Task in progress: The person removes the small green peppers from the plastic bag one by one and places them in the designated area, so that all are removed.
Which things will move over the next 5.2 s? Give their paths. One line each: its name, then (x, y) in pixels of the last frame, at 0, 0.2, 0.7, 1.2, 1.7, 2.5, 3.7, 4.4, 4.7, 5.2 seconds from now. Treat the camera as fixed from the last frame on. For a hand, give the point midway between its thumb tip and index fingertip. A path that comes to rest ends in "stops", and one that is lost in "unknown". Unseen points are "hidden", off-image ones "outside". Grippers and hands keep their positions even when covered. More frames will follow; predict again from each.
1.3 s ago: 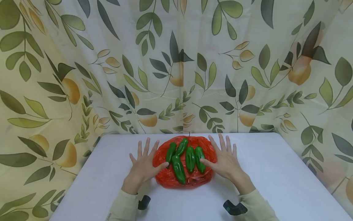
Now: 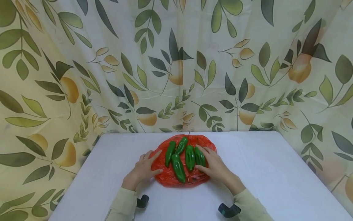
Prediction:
small green pepper: (200, 157) (200, 157) (200, 158) (200, 158) (200, 159) (223, 146) (224, 152) stops
right hand: (202, 156) (203, 157) (203, 160) (203, 161) (204, 160) (225, 146) (227, 151) (228, 150) (228, 147) (213, 147)

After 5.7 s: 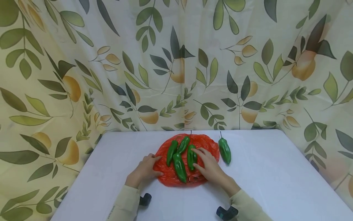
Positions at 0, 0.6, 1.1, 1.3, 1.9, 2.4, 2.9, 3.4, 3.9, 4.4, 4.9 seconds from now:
small green pepper: (192, 158) (192, 158) (197, 158) (199, 158) (208, 149) (220, 146) (229, 142) (236, 148) (236, 152) stops
right hand: (198, 157) (195, 163) (201, 160) (204, 161) (213, 151) (224, 145) (233, 145) (239, 148) (239, 151) (239, 149) (240, 145)

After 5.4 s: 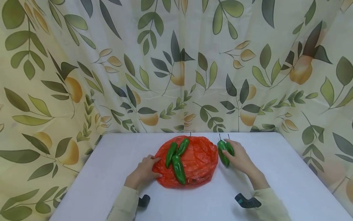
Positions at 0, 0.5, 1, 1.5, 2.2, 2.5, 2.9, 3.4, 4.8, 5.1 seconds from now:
small green pepper: (179, 169) (179, 169) (179, 169) (178, 169) (180, 167) (188, 162) (203, 151) (224, 147) (243, 153) (243, 153)
right hand: (229, 145) (214, 151) (200, 157) (184, 172) (185, 173) (192, 165) (207, 155) (228, 147) (248, 152) (247, 153)

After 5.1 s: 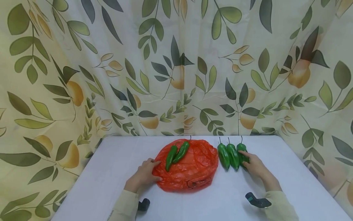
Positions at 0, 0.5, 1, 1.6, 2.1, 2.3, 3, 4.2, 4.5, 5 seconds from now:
small green pepper: (181, 152) (181, 152) (181, 152) (181, 152) (181, 152) (181, 152) (182, 152) (204, 154) (211, 153) (220, 151)
right hand: (248, 156) (248, 154) (247, 148) (219, 150) (194, 155) (189, 155) (185, 156) (209, 156) (214, 156) (223, 151)

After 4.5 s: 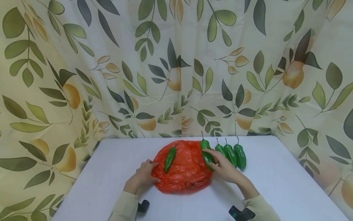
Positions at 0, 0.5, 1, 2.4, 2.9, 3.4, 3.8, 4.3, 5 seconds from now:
small green pepper: (208, 154) (217, 152) (226, 147) (250, 153) (250, 156) (250, 156) (250, 156) (250, 156) (249, 153)
right hand: (212, 157) (220, 152) (231, 148) (256, 152) (256, 155) (255, 154) (255, 153) (255, 153) (253, 147)

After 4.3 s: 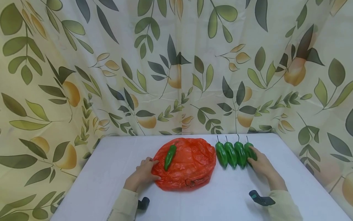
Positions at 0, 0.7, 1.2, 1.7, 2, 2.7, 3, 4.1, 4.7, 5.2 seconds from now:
small green pepper: (170, 156) (170, 156) (170, 156) (170, 156) (170, 156) (170, 156) (171, 155) (188, 155) (200, 147) (206, 148)
right hand: (256, 151) (254, 145) (232, 145) (201, 151) (182, 158) (171, 163) (171, 163) (192, 160) (207, 151) (212, 147)

